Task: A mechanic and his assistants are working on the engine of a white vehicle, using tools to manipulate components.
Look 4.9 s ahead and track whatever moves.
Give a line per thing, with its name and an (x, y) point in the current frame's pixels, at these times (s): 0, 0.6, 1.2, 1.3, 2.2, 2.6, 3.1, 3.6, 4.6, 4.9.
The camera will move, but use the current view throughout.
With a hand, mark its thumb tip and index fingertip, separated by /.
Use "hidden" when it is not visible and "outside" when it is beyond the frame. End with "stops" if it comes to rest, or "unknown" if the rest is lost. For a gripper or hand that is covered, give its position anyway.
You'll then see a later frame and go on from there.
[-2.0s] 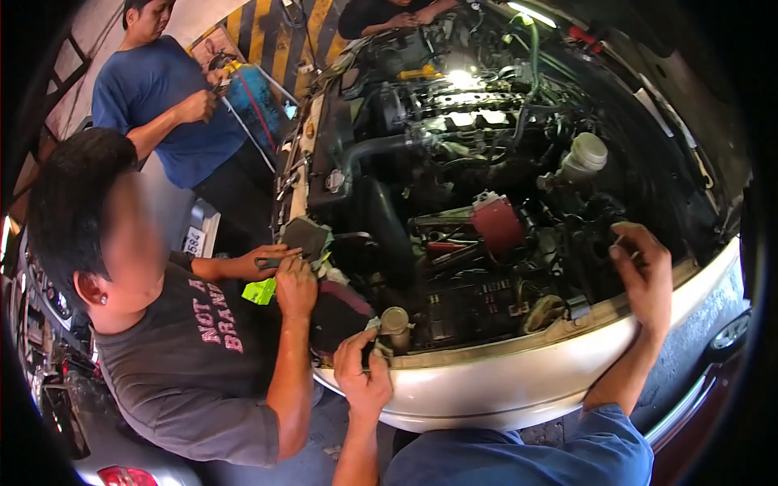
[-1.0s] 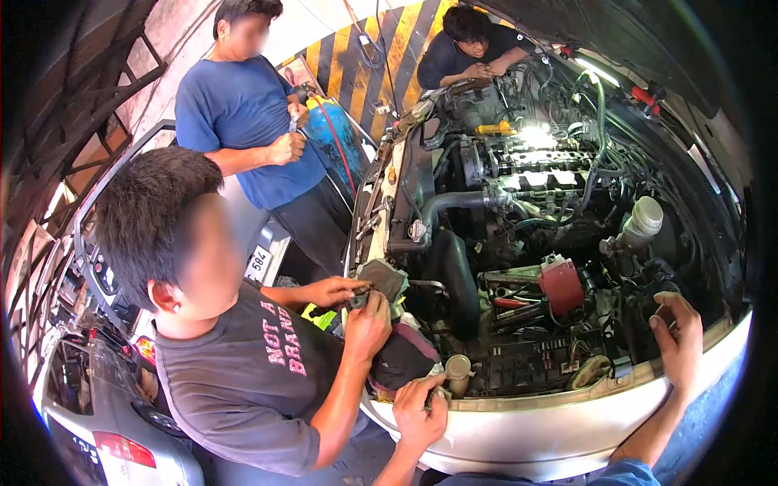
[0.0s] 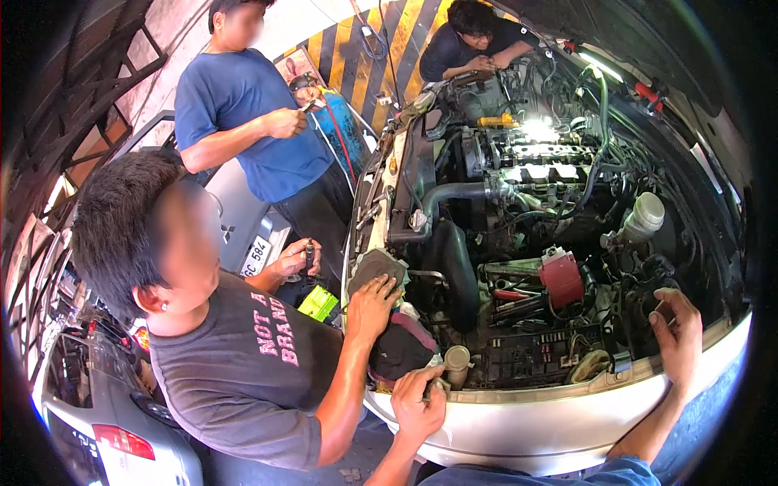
left hand: (433, 386)/(439, 371) (433, 386)/(439, 371) (433, 387)/(438, 372) (435, 387)/(439, 372) (434, 387)/(438, 372) (434, 385)/(438, 371) (431, 387)/(436, 372) (421, 383)/(426, 370) stops

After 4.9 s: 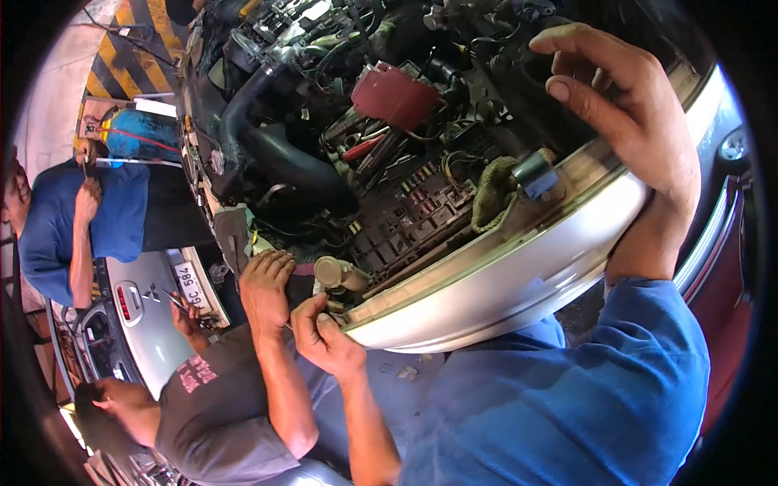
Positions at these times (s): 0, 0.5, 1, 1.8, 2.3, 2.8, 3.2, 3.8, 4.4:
left hand: (324, 317)/(324, 300) (330, 318)/(326, 303) (333, 319)/(327, 305) (330, 315)/(329, 306) (330, 319)/(328, 308) (332, 317)/(330, 305) (341, 313)/(333, 301) (334, 314)/(331, 299) (357, 263)/(367, 255)
right hand: (564, 87)/(542, 46) (560, 75)/(541, 42) (573, 74)/(552, 39) (576, 75)/(559, 41) (575, 75)/(559, 39) (573, 74)/(553, 38) (587, 72)/(566, 39) (567, 72)/(544, 40) (598, 46)/(595, 24)

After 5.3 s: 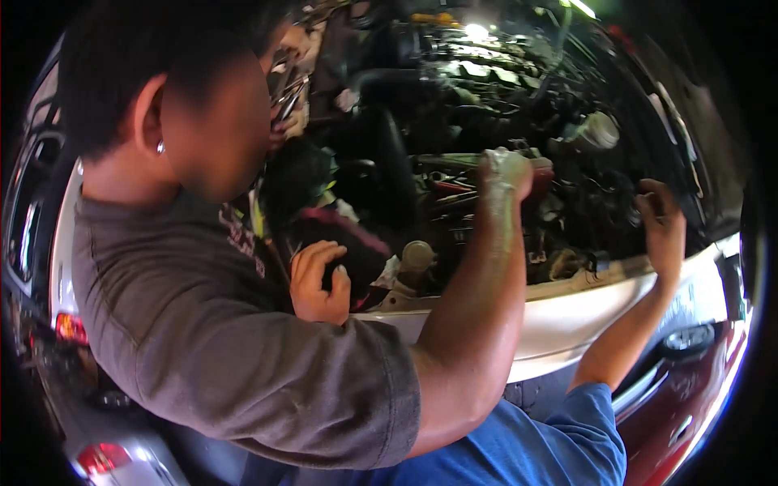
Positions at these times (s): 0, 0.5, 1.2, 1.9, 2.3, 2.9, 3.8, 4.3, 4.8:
left hand: (337, 272)/(340, 251) (298, 234)/(290, 218) (279, 229)/(274, 212) (332, 250)/(328, 229) (360, 214)/(362, 196) (432, 119)/(436, 108) (460, 109)/(459, 112) (354, 210)/(352, 212) (294, 193)/(272, 182)
right hand: (641, 199)/(642, 182) (609, 195)/(606, 172) (591, 213)/(586, 179) (592, 215)/(587, 182) (595, 214)/(592, 180) (594, 220)/(593, 185) (597, 223)/(594, 189) (603, 221)/(600, 184) (595, 219)/(592, 181)

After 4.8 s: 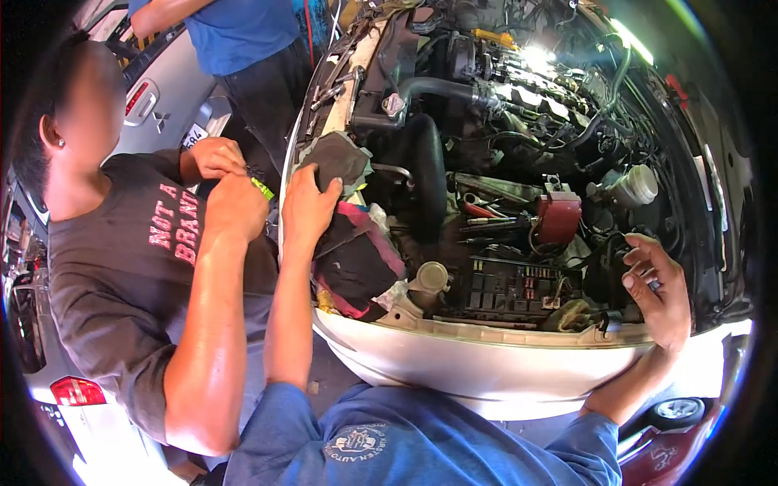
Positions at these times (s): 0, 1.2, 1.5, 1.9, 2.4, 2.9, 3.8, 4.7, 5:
black and yellow rag with teal edging: (337, 162) (432, 167) (642, 212) (633, 195) (654, 197) (665, 202) (650, 139) (550, 136) (591, 140)
black metal fuel injector: (492, 224) hidden hidden hidden hidden hidden (598, 165) (591, 204) (612, 199)
left hand: (333, 181)/(314, 165) (324, 164)/(377, 140) (613, 136)/(637, 164) (587, 165)/(579, 144) (498, 233)/(496, 214) (498, 231)/(494, 213) (554, 145)/(557, 152) (558, 178)/(552, 200) (557, 168)/(572, 188)
right hand: (625, 279)/(631, 238) (639, 249)/(647, 208) (691, 219)/(667, 192) (672, 189)/(655, 179) (686, 173)/(676, 150) (692, 181)/(681, 164) (669, 135)/(640, 117) (550, 121)/(554, 92) (609, 88)/(582, 93)

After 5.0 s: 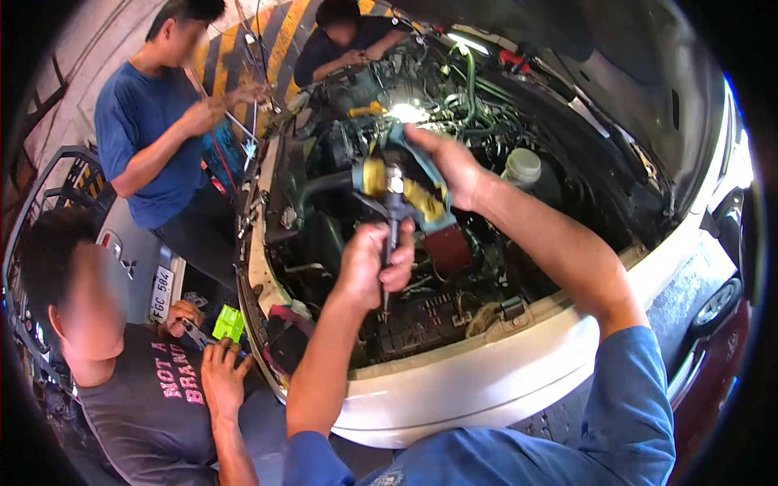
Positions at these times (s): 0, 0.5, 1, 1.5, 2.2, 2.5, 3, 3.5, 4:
black and yellow rag with teal edging: (411, 180) (398, 185) (378, 206) (396, 184) (398, 181) (414, 155) (437, 167) (401, 197) (378, 279)
black metal fuel injector: (391, 231) (400, 240) (360, 215) (377, 204) (383, 212) (390, 204) (384, 207) (386, 163) (340, 232)
left hand: (382, 222)/(408, 227) (411, 220)/(415, 226) (375, 219)/(366, 208) (394, 219)/(385, 203) (399, 225)/(394, 216) (403, 226)/(394, 214) (389, 228)/(389, 209) (396, 245)/(399, 223) (323, 210)/(345, 205)
right hand: (408, 126)/(387, 147) (374, 176)/(386, 158) (363, 194)/(370, 162) (376, 167)/(379, 172) (373, 159)/(385, 157) (401, 115)/(396, 122) (434, 114)/(412, 137) (383, 172)/(385, 163) (334, 262)/(335, 253)

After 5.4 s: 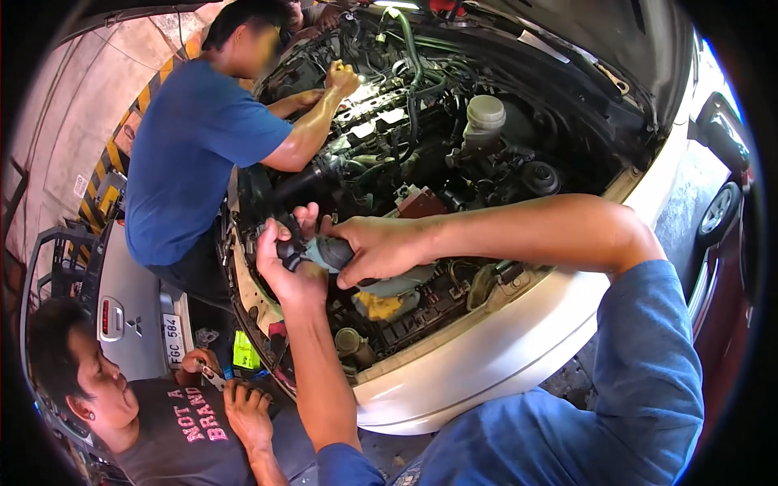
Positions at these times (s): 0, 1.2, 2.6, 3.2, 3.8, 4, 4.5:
black and yellow rag with teal edging: (377, 279) (375, 279) (383, 266) (415, 249) (380, 259) (397, 255) (353, 267)
black metal fuel injector: (310, 253) (317, 249) (323, 253) (328, 245) (312, 250) (312, 258) (301, 257)
left hand: (267, 223)/(283, 236) (287, 222)/(301, 236) (285, 225)/(294, 236) (273, 226)/(282, 237) (253, 235)/(263, 247) (239, 243)/(256, 257) (258, 235)/(269, 246)
right hand: (339, 286)/(332, 264) (343, 283)/(340, 270) (360, 268)/(358, 246) (381, 258)/(383, 256) (352, 265)/(355, 254) (364, 260)/(376, 272) (317, 279)/(308, 256)

